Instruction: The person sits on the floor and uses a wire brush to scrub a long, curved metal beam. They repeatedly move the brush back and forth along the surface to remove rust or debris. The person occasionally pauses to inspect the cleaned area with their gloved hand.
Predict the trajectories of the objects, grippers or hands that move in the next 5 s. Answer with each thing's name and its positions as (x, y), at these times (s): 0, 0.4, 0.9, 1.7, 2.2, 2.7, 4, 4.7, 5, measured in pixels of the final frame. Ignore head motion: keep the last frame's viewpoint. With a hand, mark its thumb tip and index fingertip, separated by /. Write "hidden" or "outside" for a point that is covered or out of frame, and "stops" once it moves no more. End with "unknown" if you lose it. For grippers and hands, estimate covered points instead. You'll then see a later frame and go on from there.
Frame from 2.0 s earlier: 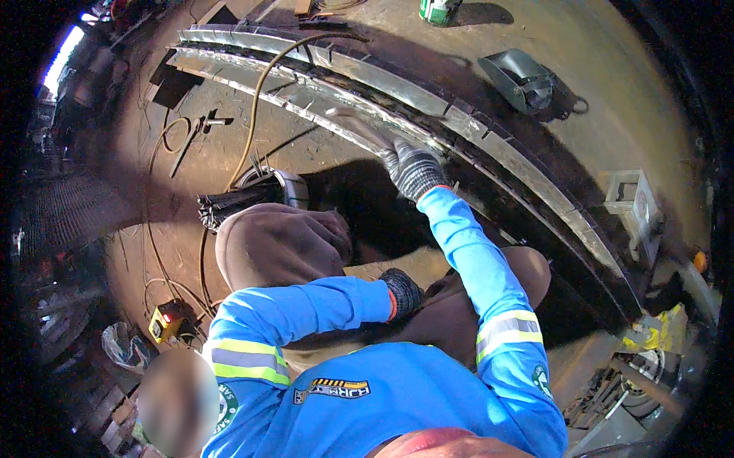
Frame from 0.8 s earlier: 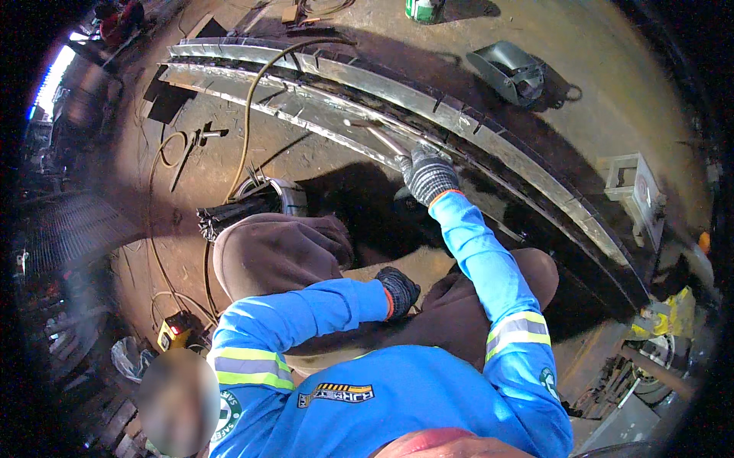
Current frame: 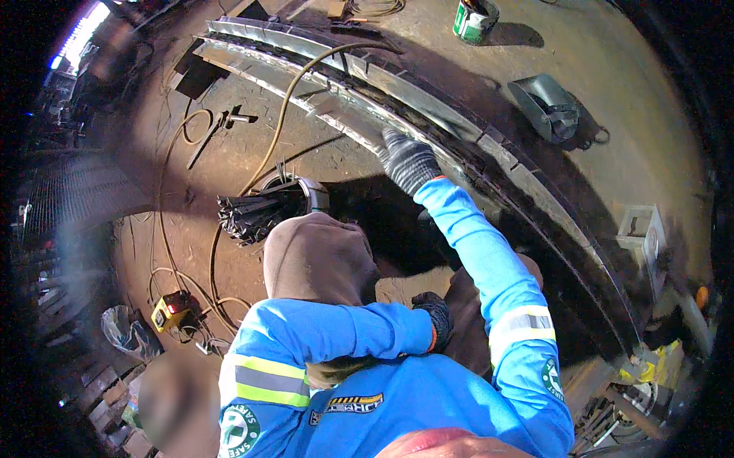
metal chipping hammer: (358, 124) (353, 125) (389, 127) (375, 121) (342, 129) (385, 129) (379, 131) (337, 129) (342, 100)
left hand: (441, 333)/(438, 327) (440, 332)/(437, 327) (448, 330)/(446, 325) (452, 330)/(450, 325) stops
right hand: (386, 146)/(398, 136) (385, 147)/(396, 141) (401, 150)/(412, 146) (395, 147)/(410, 142) (377, 152)/(390, 145) (399, 151)/(411, 149) (397, 155)/(409, 151) (362, 152)/(378, 143) (354, 118)/(368, 113)

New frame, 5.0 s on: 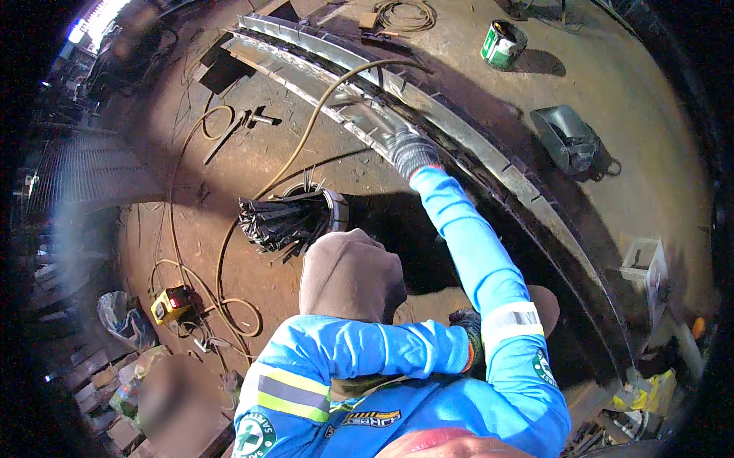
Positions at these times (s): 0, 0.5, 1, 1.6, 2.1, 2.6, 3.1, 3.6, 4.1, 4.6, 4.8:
metal chipping hammer: (372, 118) (377, 129) (370, 124) (360, 122) (377, 127) (359, 127) (340, 126) (399, 145) (426, 167) (441, 180) (412, 179)
right hand: (382, 137)/(395, 133) (388, 150)/(398, 150) (381, 149)/(398, 150) (376, 144)/(390, 141) (392, 148)/(406, 150) (381, 150)/(396, 150) (373, 154)/(384, 152) (416, 176)/(425, 177) (437, 195)/(448, 201) (450, 206)/(462, 209) (433, 210)/(447, 204)

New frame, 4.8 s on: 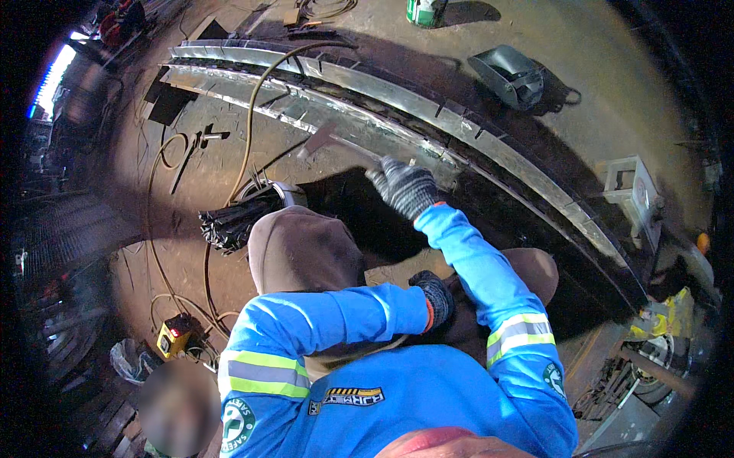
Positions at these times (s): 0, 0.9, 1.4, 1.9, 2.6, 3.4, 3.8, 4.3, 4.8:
metal chipping hammer: (349, 148) (391, 146) (412, 176) (424, 180) (395, 205) (396, 200) (388, 223) (392, 225) (404, 225)
left hand: (439, 308)/(437, 301) (444, 308)/(440, 298) (458, 297)/(458, 290) (450, 304)/(449, 296) (450, 288)/(454, 280) (459, 277)/(461, 269) (464, 278)/(472, 266) (459, 283)/(467, 269) (474, 286)/(482, 272)
right hand: (375, 171)/(391, 164) (403, 170)/(417, 173) (437, 202)/(450, 200) (450, 202)/(463, 199) (430, 225)/(447, 209) (430, 220)/(448, 205) (429, 233)/(443, 221) (431, 229)/(439, 219) (435, 240)/(449, 224)

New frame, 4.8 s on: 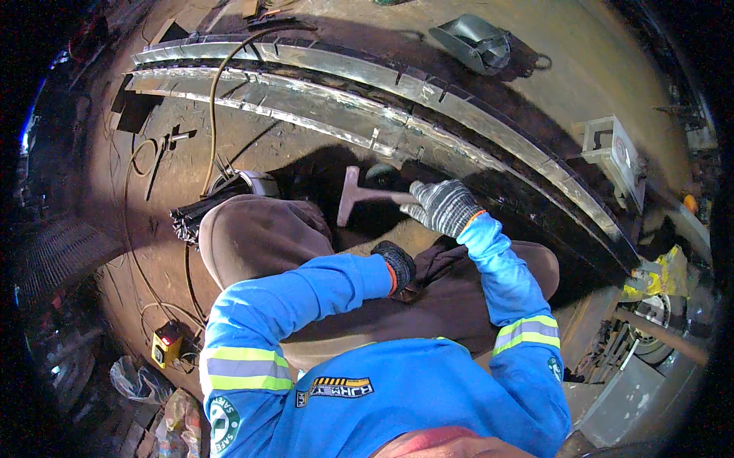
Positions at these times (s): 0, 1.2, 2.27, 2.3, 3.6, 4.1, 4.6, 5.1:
metal chipping hammer: (374, 196) (365, 171) (363, 167) (380, 156) (418, 151) (424, 162) (436, 190) (467, 237)
left hand: (455, 254)/(462, 238) (438, 246)/(439, 237) (448, 251)/(453, 240) (448, 249)/(452, 240) (443, 255)/(443, 244) (415, 240)/(415, 227) (419, 217)/(422, 194) (442, 209)/(445, 191)
right hand: (408, 208)/(422, 191) (399, 182)/(416, 173) (398, 182)/(414, 173) (406, 173)/(421, 169) (441, 175)/(454, 173) (441, 190)/(446, 202) (381, 236)/(385, 214) (363, 256)/(361, 238)

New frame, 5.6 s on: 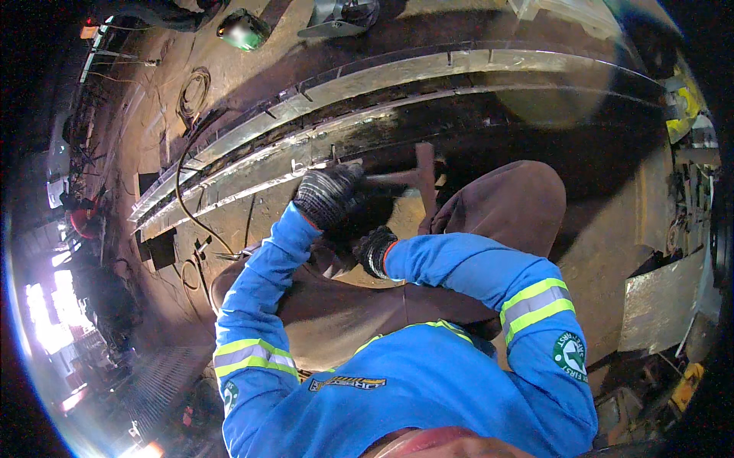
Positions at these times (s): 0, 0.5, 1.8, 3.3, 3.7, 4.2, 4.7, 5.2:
metal chipping hammer: (399, 179) (369, 142) (407, 175) (196, 201) (203, 195) (218, 177) (229, 173) (222, 182)
left hand: (361, 192)/(358, 173) (352, 172)/(345, 161) (373, 183)/(359, 170) (209, 223)/(208, 234) (216, 213)/(213, 226) (232, 196)/(232, 209) (242, 198)/(242, 209) (236, 205)/(236, 214)
right hand: (364, 258)/(353, 246) (363, 264)/(354, 253) (363, 275)/(357, 268) (398, 122)/(388, 67) (404, 132)/(398, 90) (404, 143)/(399, 117) (395, 152)/(391, 112) (408, 133)/(395, 81)

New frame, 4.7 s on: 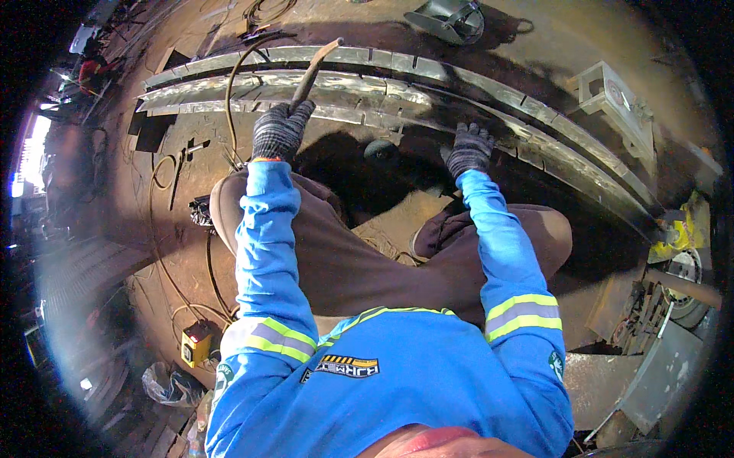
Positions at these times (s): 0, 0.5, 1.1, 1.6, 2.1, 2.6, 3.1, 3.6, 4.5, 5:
metal chipping hammer: (309, 78) (296, 82) (291, 72) (295, 73) (282, 66) (321, 74) (278, 48) (271, 104) (320, 101) (318, 97)
long curved metal beam: (388, 90) (388, 91) (386, 89) (390, 85) (389, 91) (385, 88) (387, 87) (387, 89) (371, 83) (377, 82)
left hand: (308, 106)/(293, 118) (298, 108)/(283, 119) (296, 97)/(292, 115) (299, 106)/(291, 118) (299, 103)/(297, 112) (312, 114)/(307, 113) (294, 89)/(297, 96) (300, 95)/(314, 97) (328, 102)/(343, 110) (325, 103)/(344, 113)
right hand: (444, 149)/(459, 118) (467, 140)/(479, 97) (467, 135)/(470, 117) (468, 131)/(467, 113) (479, 124)/(474, 95) (476, 132)/(470, 85) (477, 135)/(474, 86) (474, 133)/(473, 88) stops

